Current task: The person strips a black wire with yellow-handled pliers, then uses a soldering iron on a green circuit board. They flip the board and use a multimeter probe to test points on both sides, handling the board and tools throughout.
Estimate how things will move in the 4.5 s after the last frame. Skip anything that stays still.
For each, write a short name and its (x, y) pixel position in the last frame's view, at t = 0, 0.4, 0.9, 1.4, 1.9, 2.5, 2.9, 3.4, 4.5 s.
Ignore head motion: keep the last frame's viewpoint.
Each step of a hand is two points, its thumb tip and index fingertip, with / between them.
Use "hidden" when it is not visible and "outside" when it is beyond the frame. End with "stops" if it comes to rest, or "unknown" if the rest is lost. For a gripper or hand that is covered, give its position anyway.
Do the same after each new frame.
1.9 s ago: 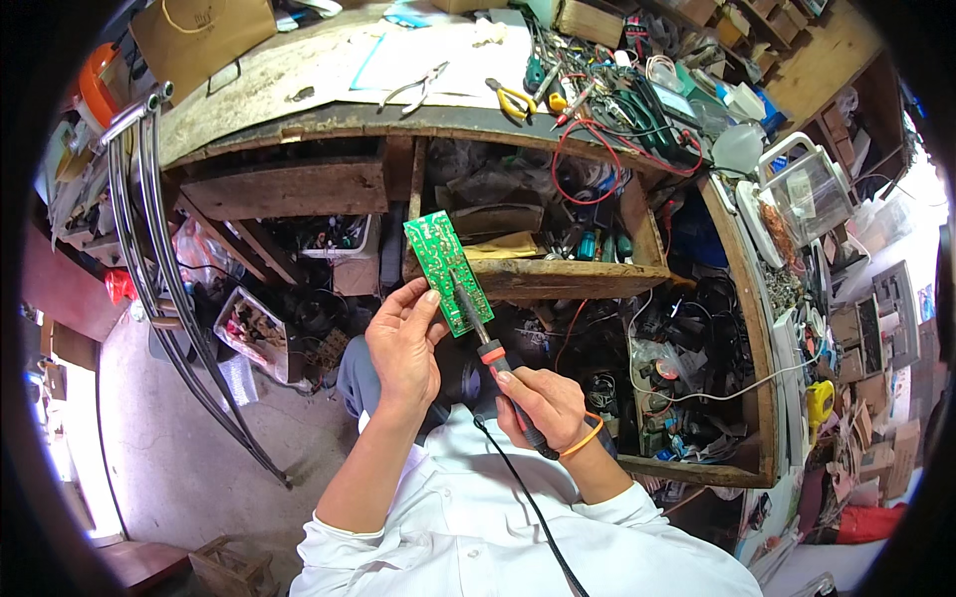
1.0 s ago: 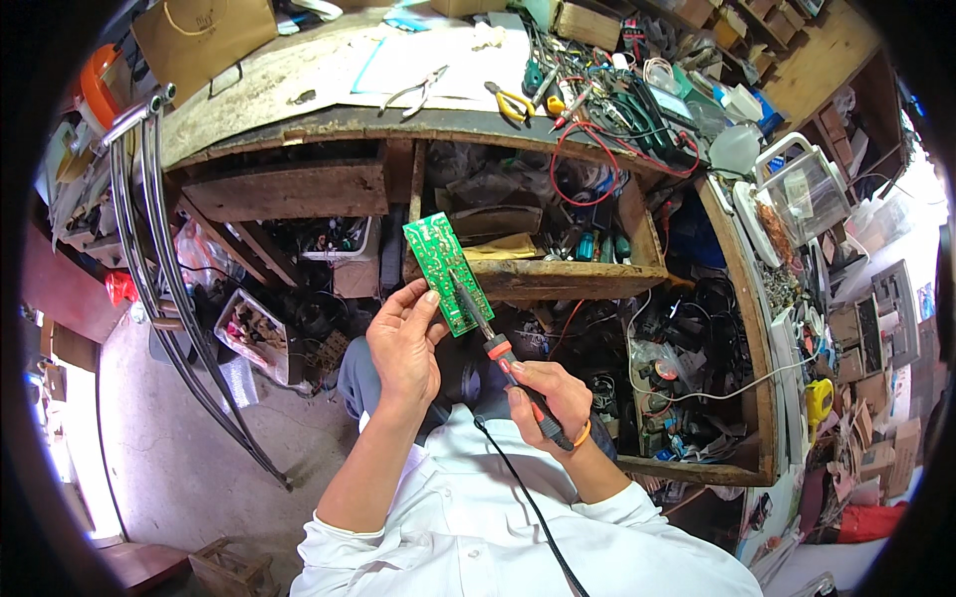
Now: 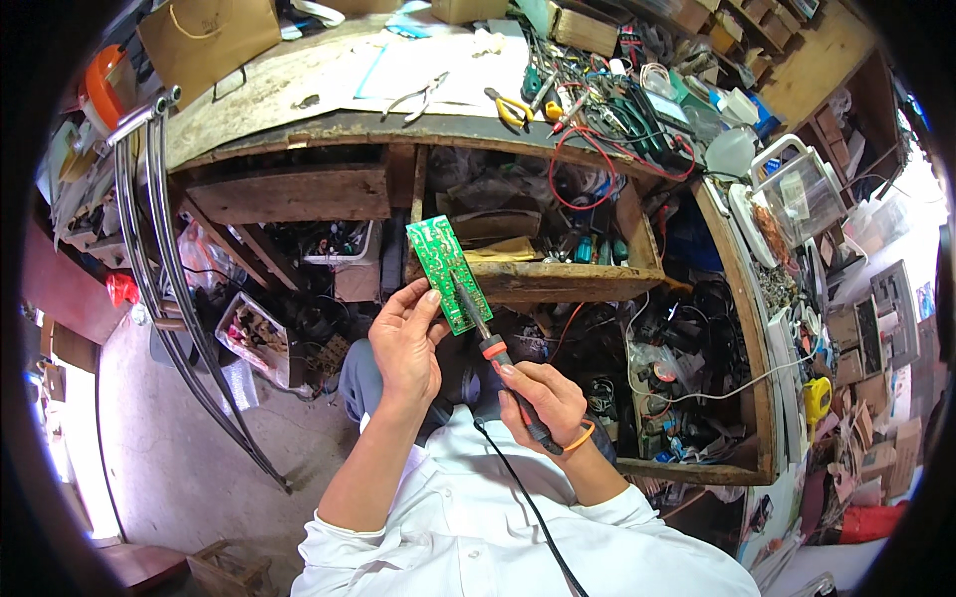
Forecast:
green circuit board: (448, 275) (449, 275) (450, 276) (445, 272) (436, 259) stops
soldering iron with black and orange handle: (502, 364) (499, 367) (496, 368) (494, 363) (493, 344) (487, 347) (488, 347) (492, 343) (501, 335)
left hand: (430, 294)/(428, 281) (431, 294)/(428, 282) (431, 296)/(429, 283) (427, 287)/(425, 276) (422, 270)/(420, 262) (418, 275)/(415, 265) (419, 275)/(416, 266) (418, 274)/(417, 266) (402, 206)/(416, 207)
right hand: (508, 389)/(506, 368) (507, 395)/(499, 374) (504, 396)/(498, 377) (500, 392)/(495, 371) (500, 371)/(495, 346) (492, 377)/(489, 352) (493, 374)/(492, 351) (500, 370)/(500, 349) (508, 364)/(511, 343)

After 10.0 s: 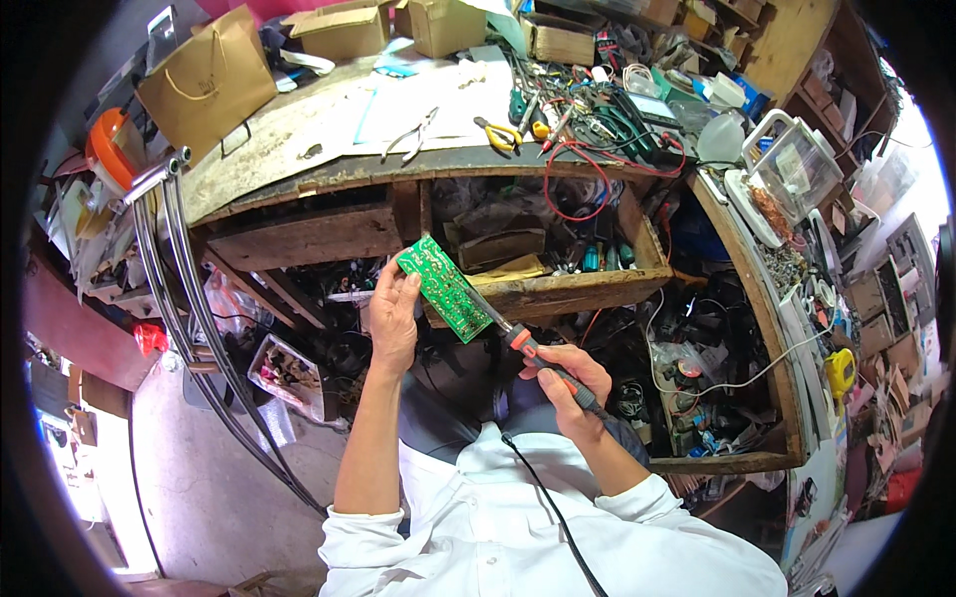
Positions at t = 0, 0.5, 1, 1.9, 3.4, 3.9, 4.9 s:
right hand: (541, 375)/(538, 351) (538, 373)/(533, 350) (532, 378)/(529, 356) (528, 381)/(527, 360) (534, 370)/(531, 350) (536, 371)/(532, 350) (530, 385)/(523, 363)

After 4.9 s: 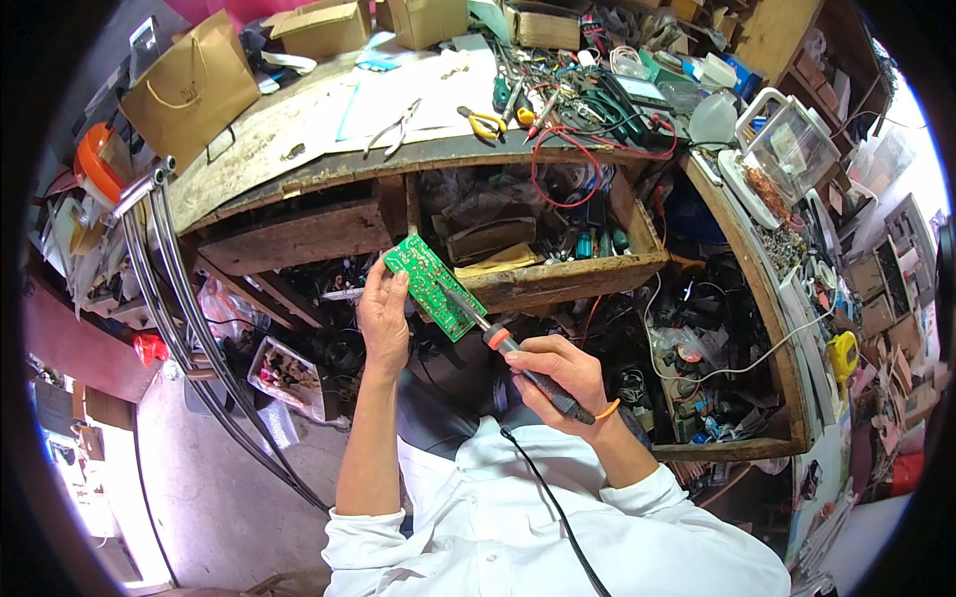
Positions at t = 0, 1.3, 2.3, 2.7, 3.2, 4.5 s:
green circuit board: (435, 287) (436, 287) (435, 284) (441, 251) (430, 241) (421, 229)
soldering iron with black and orange handle: (511, 351) (508, 351) (520, 341) (515, 316) (526, 304) (539, 323)
left hand: (403, 274)/(401, 252) (404, 274)/(402, 252) (406, 266)/(404, 246) (415, 229)/(412, 213) (403, 212)/(404, 204) (400, 201)/(397, 193)
right hand: (525, 378)/(516, 356) (529, 389)/(512, 372) (531, 370)/(520, 358) (520, 341)/(510, 324) (525, 330)/(523, 310) (545, 347)/(544, 326)

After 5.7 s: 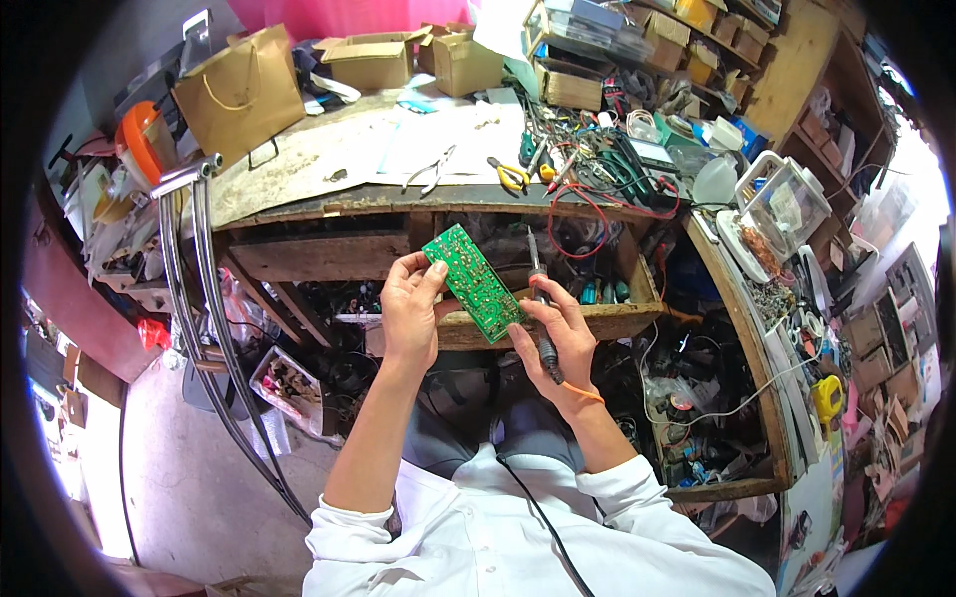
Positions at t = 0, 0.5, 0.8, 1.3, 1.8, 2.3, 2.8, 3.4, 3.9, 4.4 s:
green circuit board: (474, 282) (484, 286) (487, 290) (493, 272) (482, 255) (475, 263) (473, 259) (476, 254) (468, 247) (452, 242)
soldering iron with black and orange handle: (542, 306) (544, 307) (545, 312) (599, 281) (740, 111) (707, 88) (688, 92) stops
multimeter probes with leads: (562, 173) (562, 173) (562, 173) (562, 173) (562, 173) (562, 173) (562, 173) (553, 158) (572, 120) (515, 196)
left hand: (441, 263)/(435, 254) (454, 272)/(449, 254) (469, 288)/(433, 246) (464, 266)/(476, 264) (461, 252)/(469, 259) (455, 264)/(458, 273) (452, 260)/(455, 271) (457, 251)/(464, 261) (449, 248)/(454, 249) (444, 253)/(440, 247)
right hand: (515, 327)/(526, 306) (523, 325)/(530, 318) (525, 329)/(531, 323) (572, 307)/(579, 286) (729, 102)/(740, 105) (700, 90)/(706, 92) (582, 144)/(595, 157) (528, 152)/(551, 157) (586, 99)/(582, 108) (529, 191)/(508, 192)

